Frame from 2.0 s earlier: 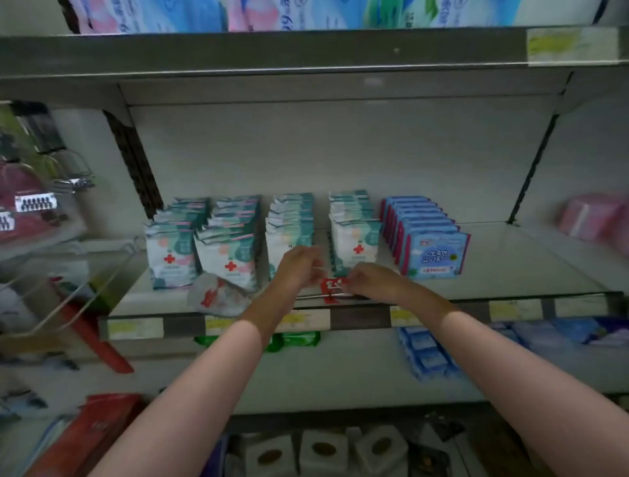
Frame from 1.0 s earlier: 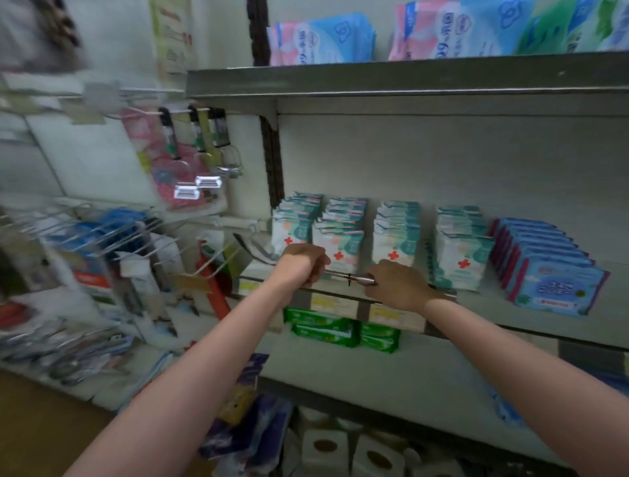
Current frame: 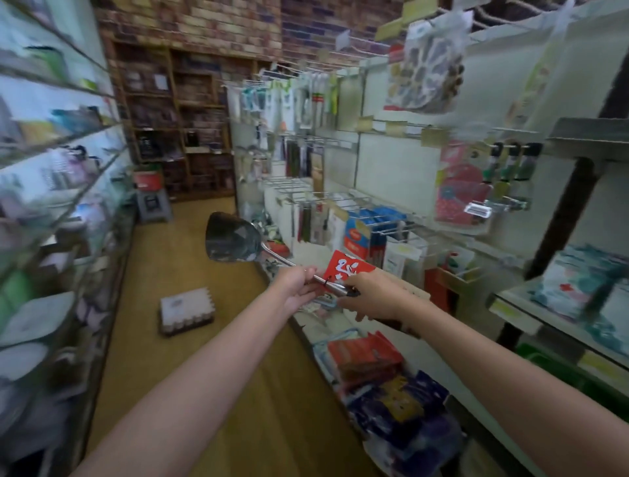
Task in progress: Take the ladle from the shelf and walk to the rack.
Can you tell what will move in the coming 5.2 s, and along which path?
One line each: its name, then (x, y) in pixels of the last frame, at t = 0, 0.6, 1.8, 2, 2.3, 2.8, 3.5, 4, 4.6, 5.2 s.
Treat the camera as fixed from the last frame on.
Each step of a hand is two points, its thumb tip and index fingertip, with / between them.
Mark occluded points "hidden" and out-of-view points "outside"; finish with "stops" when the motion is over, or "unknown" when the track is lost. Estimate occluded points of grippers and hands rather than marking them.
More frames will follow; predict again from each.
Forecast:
black-handled steel ladle with red tag: (310, 275) (247, 261) (238, 195) (232, 182) (226, 176) (231, 162) (225, 153) (226, 155) (233, 150) (224, 144)
left hand: (312, 276)/(322, 271) (237, 254)/(244, 263) (210, 192)/(210, 194) (206, 180)/(208, 180) (206, 174)/(206, 173) (219, 166)/(218, 166) (219, 155)/(218, 156) (219, 156)/(221, 158) (229, 150)/(231, 152) (221, 144)/(222, 145)
right hand: (336, 299)/(347, 302) (269, 284)/(282, 291) (248, 206)/(256, 210) (240, 192)/(247, 196) (233, 185)/(239, 189) (237, 171)/(243, 175) (232, 160)/(237, 162) (229, 161)/(235, 163) (238, 157)/(242, 158) (229, 151)/(233, 151)

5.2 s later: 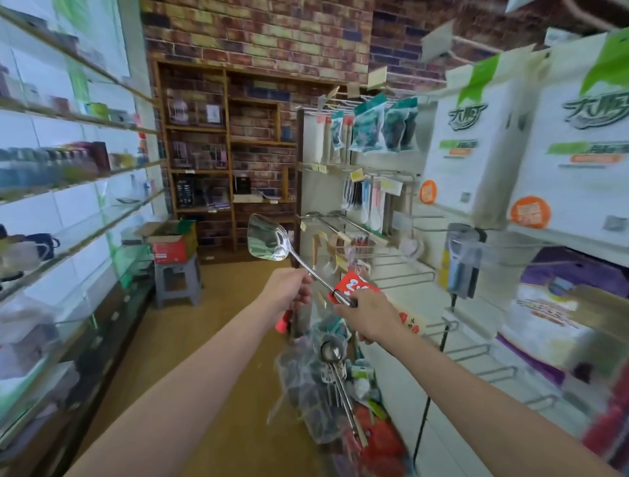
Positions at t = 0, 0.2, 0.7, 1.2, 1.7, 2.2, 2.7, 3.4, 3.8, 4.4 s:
black-handled steel ladle with red tag: (318, 279) (309, 280) (304, 248) (311, 237) (317, 228) (327, 233) (370, 259) (401, 330) (401, 399) (405, 451)
left hand: (305, 276)/(311, 283) (296, 276)/(300, 281) (295, 239)/(299, 242) (302, 226)/(306, 229) (314, 220)/(315, 223) (326, 219)/(325, 222) (381, 248)/(375, 252) (409, 342)/(400, 339) (406, 405)/(403, 411) (412, 434)/(411, 442)
right hand: (335, 304)/(353, 315) (322, 302)/(336, 313) (317, 267)/(324, 273) (323, 252)/(330, 257) (325, 241)/(329, 245) (333, 246)/(339, 251) (373, 274)/(374, 275) (405, 354)/(412, 359) (408, 421)/(415, 436) outside

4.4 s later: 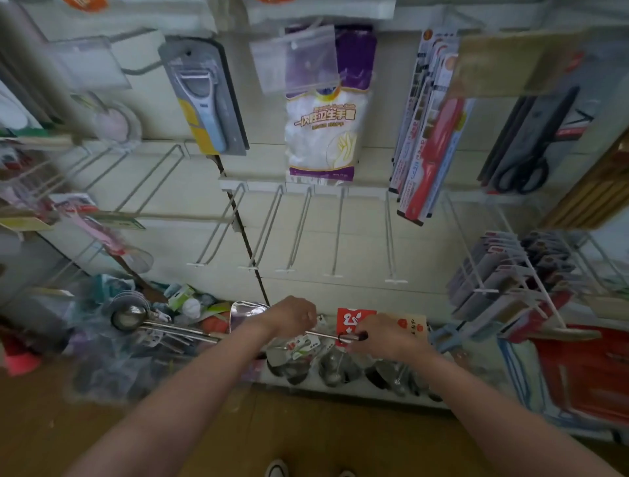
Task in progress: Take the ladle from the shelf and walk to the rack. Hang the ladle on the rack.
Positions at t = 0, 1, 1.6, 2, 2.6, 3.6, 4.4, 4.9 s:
black-handled steel ladle with red tag: (319, 334) (321, 358) (320, 353) (314, 354) (310, 338) (320, 348) (322, 368) (322, 368)
left hand: (313, 317)/(313, 321) (306, 362)/(308, 353) (322, 358)/(320, 346) (315, 354)/(315, 348) (314, 333)/(316, 333) (318, 348)/(321, 342) (322, 364)/(327, 346) (335, 358)/(340, 341)
right hand: (346, 346)/(362, 351) (336, 370)/(350, 374) (326, 360)/(334, 360) (320, 359)/(324, 358) (321, 343)/(324, 337) (339, 346)/(338, 340) (363, 351)/(356, 341) (377, 358)/(377, 352)

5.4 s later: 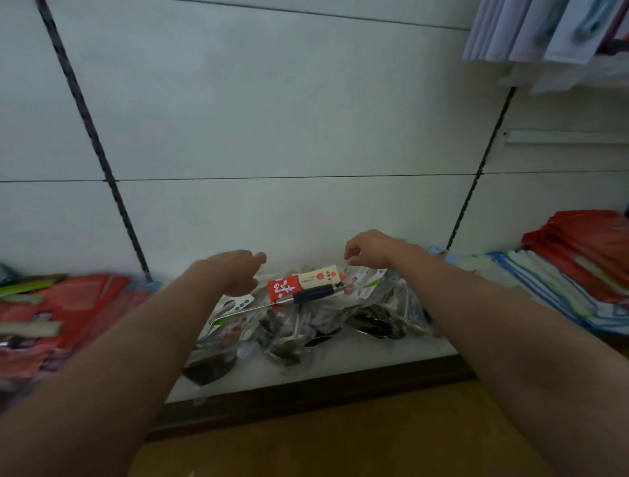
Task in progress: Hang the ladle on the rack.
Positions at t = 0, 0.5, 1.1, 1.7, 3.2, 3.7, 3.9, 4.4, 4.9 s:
black-handled steel ladle with red tag: (263, 306) (263, 306) (261, 303) (261, 287) (250, 204) (182, 106) (90, 14) outside outside
left hand: (258, 277)/(265, 254) (255, 284)/(261, 265) (269, 302)/(276, 287) (266, 281)/(272, 271) (259, 186)/(243, 187) (198, 64)/(127, 47) outside outside outside
right hand: (348, 258)/(345, 254) (365, 272)/(365, 267) (327, 291)/(318, 285) (311, 276)/(300, 261) (245, 222)/(240, 232) (182, 133)/(183, 159) (98, 41)/(109, 93) outside outside

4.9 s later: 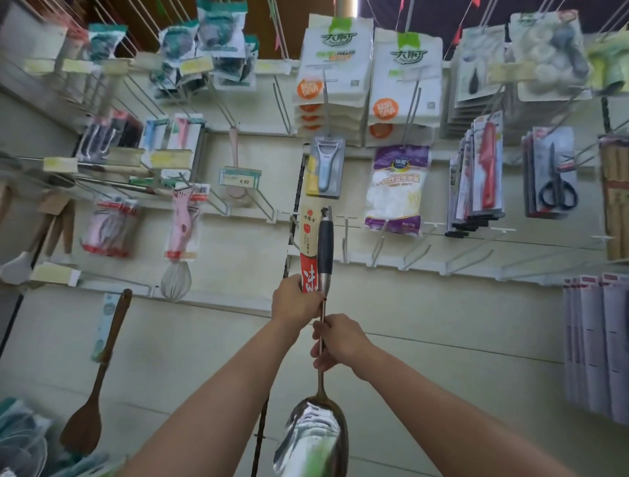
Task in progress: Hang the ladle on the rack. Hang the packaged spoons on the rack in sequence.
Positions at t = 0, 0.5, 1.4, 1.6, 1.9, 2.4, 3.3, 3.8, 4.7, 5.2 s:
black-handled steel ladle with red tag: (322, 329) (289, 333) (285, 344) (290, 337) (293, 340) (287, 346) (289, 308) stops
left hand: (318, 295)/(319, 293) (283, 293)/(288, 298) (281, 306)/(278, 307) (285, 310)/(277, 306) (284, 313)/(286, 313) (286, 323)/(290, 326) (352, 377)/(347, 388) outside outside outside
right hand: (318, 323)/(313, 337) (289, 329)/(279, 336) (283, 337)/(274, 346) (291, 326)/(282, 333) (293, 318)/(286, 325) (280, 337)/(266, 340) (347, 392)/(338, 389) outside outside outside

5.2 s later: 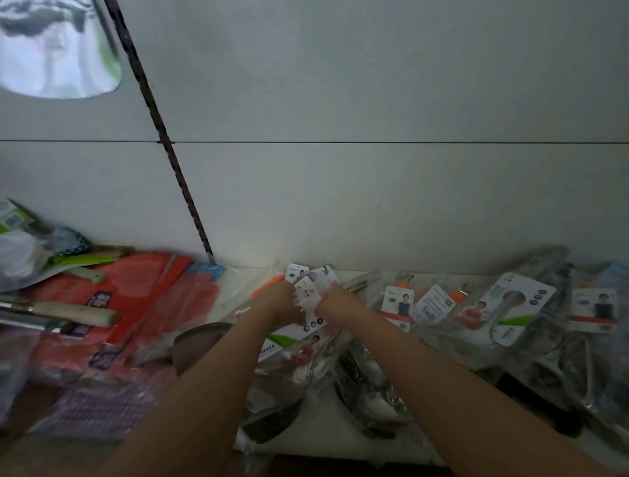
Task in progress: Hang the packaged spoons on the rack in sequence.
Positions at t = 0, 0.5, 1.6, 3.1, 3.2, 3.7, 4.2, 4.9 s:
all-steel spatula spoon with white card: (295, 323) (295, 281) (308, 203) hidden hidden hidden hidden hidden
left hand: (303, 321)/(295, 298) (300, 279)/(288, 270) (314, 194)/(312, 166) unknown
right hand: (319, 306)/(320, 301) (311, 308)/(310, 315) (327, 214)/(327, 208) unknown

